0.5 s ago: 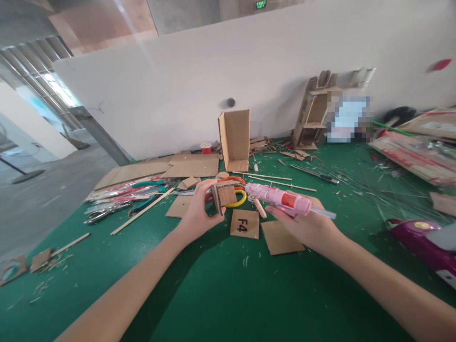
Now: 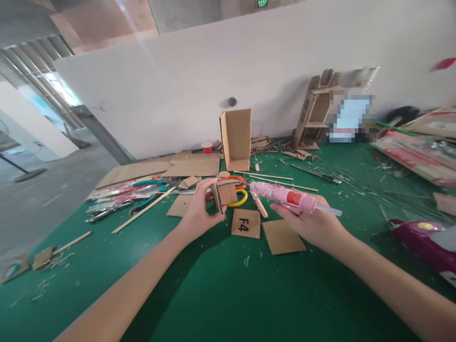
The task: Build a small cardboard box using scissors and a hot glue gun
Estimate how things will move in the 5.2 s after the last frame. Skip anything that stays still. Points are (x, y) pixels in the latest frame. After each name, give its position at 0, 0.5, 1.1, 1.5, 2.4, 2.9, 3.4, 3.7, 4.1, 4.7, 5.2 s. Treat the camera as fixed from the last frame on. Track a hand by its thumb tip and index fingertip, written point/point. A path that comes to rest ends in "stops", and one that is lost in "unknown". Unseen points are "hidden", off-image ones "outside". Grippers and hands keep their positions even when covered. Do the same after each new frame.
pink hot glue gun: (289, 199) (287, 182) (292, 180) stops
plain cardboard square: (284, 237) (284, 237) (284, 237) (284, 237) (264, 202) (236, 196) (236, 199) (234, 200) (235, 202) (238, 203) (238, 204)
left hand: (224, 210)/(219, 182) (223, 207)/(216, 180) (221, 206)/(212, 178) (221, 206)/(212, 179) (222, 208)/(215, 179) (222, 212)/(216, 180) (224, 213)/(219, 181) (225, 214)/(220, 183) (227, 214)/(220, 183) (227, 215)/(222, 185) (232, 239)/(223, 187)
right hand: (272, 204)/(279, 211) (278, 188)/(281, 191) (292, 210)/(316, 221) (256, 251)/(252, 224) (268, 205)/(263, 200) (246, 199)/(249, 194) (243, 201)/(248, 200) (241, 201)/(247, 200) (241, 201)/(247, 200) (243, 203)/(249, 203) (243, 204)/(250, 203)

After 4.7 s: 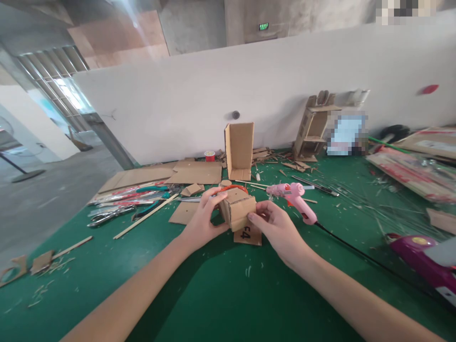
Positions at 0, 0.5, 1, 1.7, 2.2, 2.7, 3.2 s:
plain cardboard square: (243, 213) (243, 214) (242, 216) (244, 219) (247, 218) (249, 203) (247, 214)
left hand: (231, 224)/(228, 195) (237, 247)/(229, 197) (236, 221)/(230, 202) (236, 225)/(230, 200) (236, 214)/(225, 187) (208, 188)/(226, 186) (214, 191)/(240, 195)
right hand: (247, 213)/(253, 213) (248, 213)/(254, 213) (247, 216)/(253, 215) (245, 218)/(249, 214) (252, 212)/(255, 216) (248, 219)/(251, 216) (245, 227)/(251, 206)

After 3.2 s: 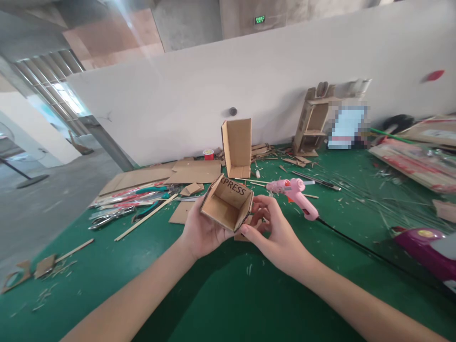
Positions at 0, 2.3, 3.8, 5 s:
pink hot glue gun: (295, 190) (278, 229) (263, 218) (269, 215)
small cardboard box: (228, 203) (238, 233) (241, 232) (241, 230)
left hand: (210, 190)/(238, 193) (222, 255)/(234, 206) (230, 257)/(233, 207) (233, 255)/(236, 207)
right hand: (242, 226)/(248, 204) (279, 241)/(288, 253) (263, 224)/(282, 247) (268, 226)/(301, 243)

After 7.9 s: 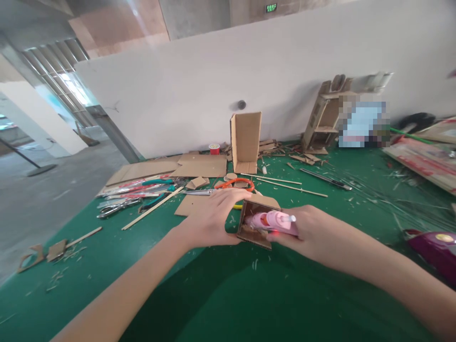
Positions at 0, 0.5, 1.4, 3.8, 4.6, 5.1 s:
pink hot glue gun: (274, 222) (276, 220) (276, 220) hidden (300, 222) (275, 219)
left hand: (250, 241)/(260, 201) (249, 241)/(258, 200) (247, 239)/(256, 200) (248, 243)/(258, 201) (249, 241)/(255, 197) (252, 248)/(250, 197)

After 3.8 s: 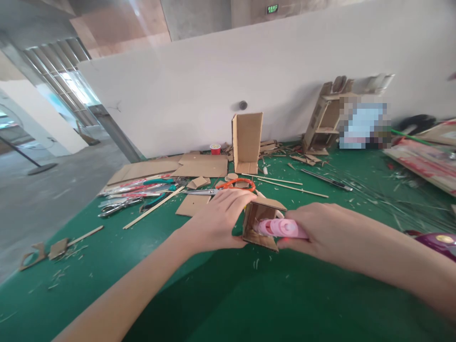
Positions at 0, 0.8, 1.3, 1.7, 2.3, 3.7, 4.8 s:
pink hot glue gun: hidden (303, 222) (277, 219) (282, 221) (291, 222) (300, 220) hidden
small cardboard box: (261, 224) (260, 219) (260, 218) (258, 221) (257, 220) (259, 220) (259, 214)
left hand: (251, 242)/(261, 201) (252, 240)/(258, 197) (255, 247)/(253, 197) (254, 248)/(250, 199) (255, 245)/(248, 197) (254, 246)/(251, 199) (247, 232)/(258, 198)

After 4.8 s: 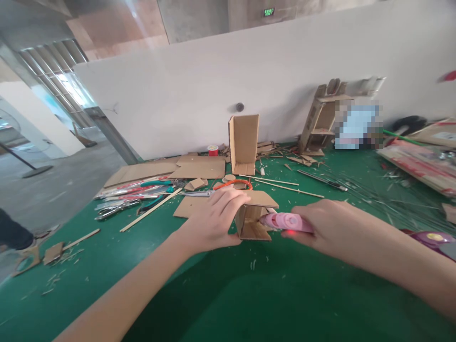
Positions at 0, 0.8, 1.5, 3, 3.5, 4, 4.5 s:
pink hot glue gun: hidden (293, 216) (292, 221) (275, 224) (277, 210) (273, 209) (273, 210)
left hand: (243, 233)/(253, 200) (244, 232)/(247, 194) (242, 232)/(249, 197) (244, 232)/(254, 198) (248, 234)/(246, 188) (247, 234)/(242, 184) (249, 237)/(242, 181)

